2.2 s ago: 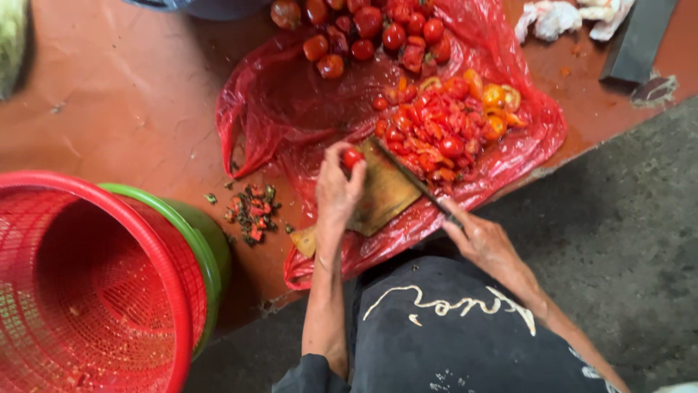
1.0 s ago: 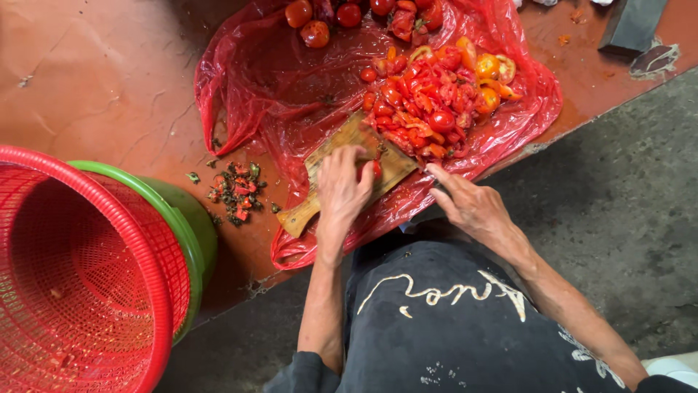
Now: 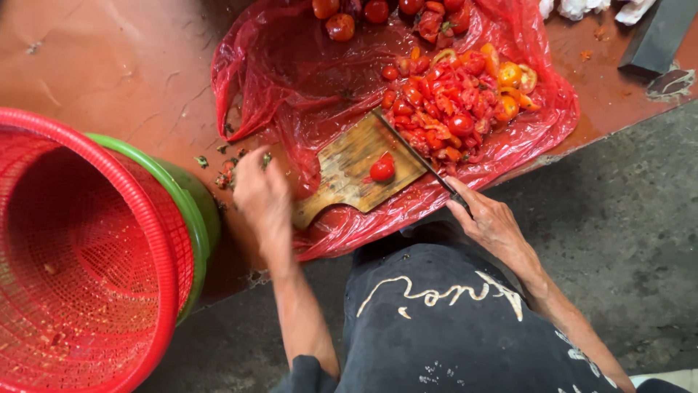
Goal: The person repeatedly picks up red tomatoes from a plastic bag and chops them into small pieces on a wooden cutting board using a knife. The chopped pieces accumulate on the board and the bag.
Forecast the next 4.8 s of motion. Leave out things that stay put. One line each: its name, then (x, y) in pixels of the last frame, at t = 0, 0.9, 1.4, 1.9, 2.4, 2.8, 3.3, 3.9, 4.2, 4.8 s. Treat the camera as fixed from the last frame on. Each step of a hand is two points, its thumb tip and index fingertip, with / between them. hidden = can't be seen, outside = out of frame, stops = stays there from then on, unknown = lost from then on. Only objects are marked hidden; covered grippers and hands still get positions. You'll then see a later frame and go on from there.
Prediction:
kitchen knife: (417, 156) (414, 154) (404, 160) (412, 172) (409, 155) (428, 166) (409, 145) (425, 167) (407, 151) (397, 183)
round red tomato: (382, 169) (382, 169) (387, 156) (396, 156) (399, 152) (401, 155) (395, 152) (395, 157) (395, 158) (398, 148)
left hand: (271, 161)/(263, 147) (267, 196)/(261, 183) (389, 167)/(383, 151) (388, 165)/(386, 152) (407, 163)/(395, 147) (405, 159)/(399, 144) (404, 165)/(395, 150) (387, 157)/(382, 142) (388, 159)/(388, 148) (343, 128)/(344, 125)
right hand: (450, 206)/(450, 176) (448, 202)/(448, 173) (440, 207)/(437, 177) (449, 219)/(446, 186) (445, 206)/(444, 174) (461, 214)/(459, 181) (447, 194)/(444, 163) (469, 220)/(465, 187) (439, 199)/(436, 169) (443, 220)/(435, 192)

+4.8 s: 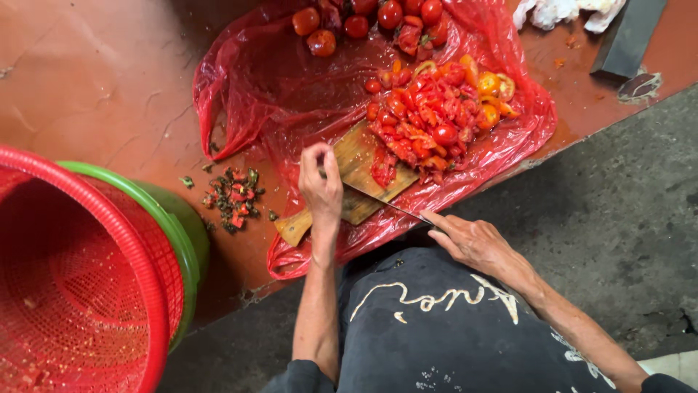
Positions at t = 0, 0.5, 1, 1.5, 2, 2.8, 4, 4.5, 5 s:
kitchen knife: (386, 202) (429, 166) (425, 167) (401, 171) (403, 185) (388, 176) (393, 198) (407, 166) (405, 162)
soft bruised red tomato: (409, 38) (430, 34) (391, 76) (375, 167) (377, 175) (384, 176) hidden hidden hidden
orange-red tomato: hidden hidden (405, 29) (405, 29) (405, 29) hidden (408, 32) (357, 126) (365, 159)
left hand: (328, 153)/(329, 149) (420, 52)/(431, 29) (378, 87)/(379, 75) (369, 181)/(360, 165) (373, 177)/(371, 165) (380, 181)/(379, 172) (424, 37)/(422, 20) (357, 127)/(356, 116) (368, 173)/(358, 155)
right hand: (433, 235)/(424, 208) (453, 203)/(450, 174) (447, 199)/(446, 172) (434, 217)/(432, 187) (439, 239)/(441, 210) (412, 227)/(413, 201) (432, 233)/(428, 204) (430, 203)/(429, 180) (436, 215)/(435, 186)

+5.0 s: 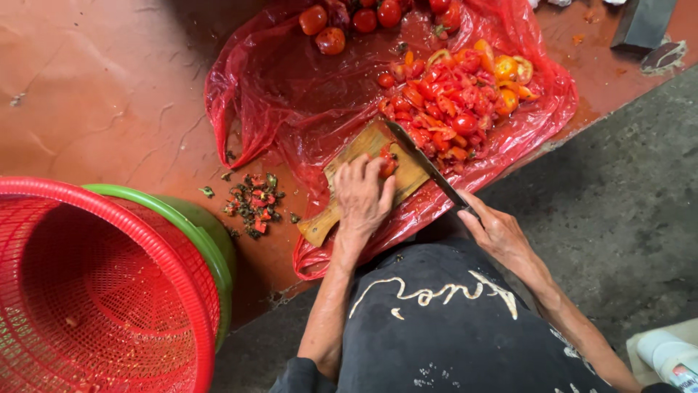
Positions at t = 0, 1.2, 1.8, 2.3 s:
kitchen knife: (426, 165) (419, 170) (396, 174) (417, 202)
orange-red tomato: (386, 164) (383, 179) (374, 187) (378, 189)
left hand: (391, 179)/(380, 161) (288, 167)/(288, 162) (382, 188)/(377, 177) (383, 189)/(376, 180)
right hand: (461, 217)/(459, 187) (450, 217)/(450, 189) (436, 228)/(431, 200) (460, 247)/(453, 219)

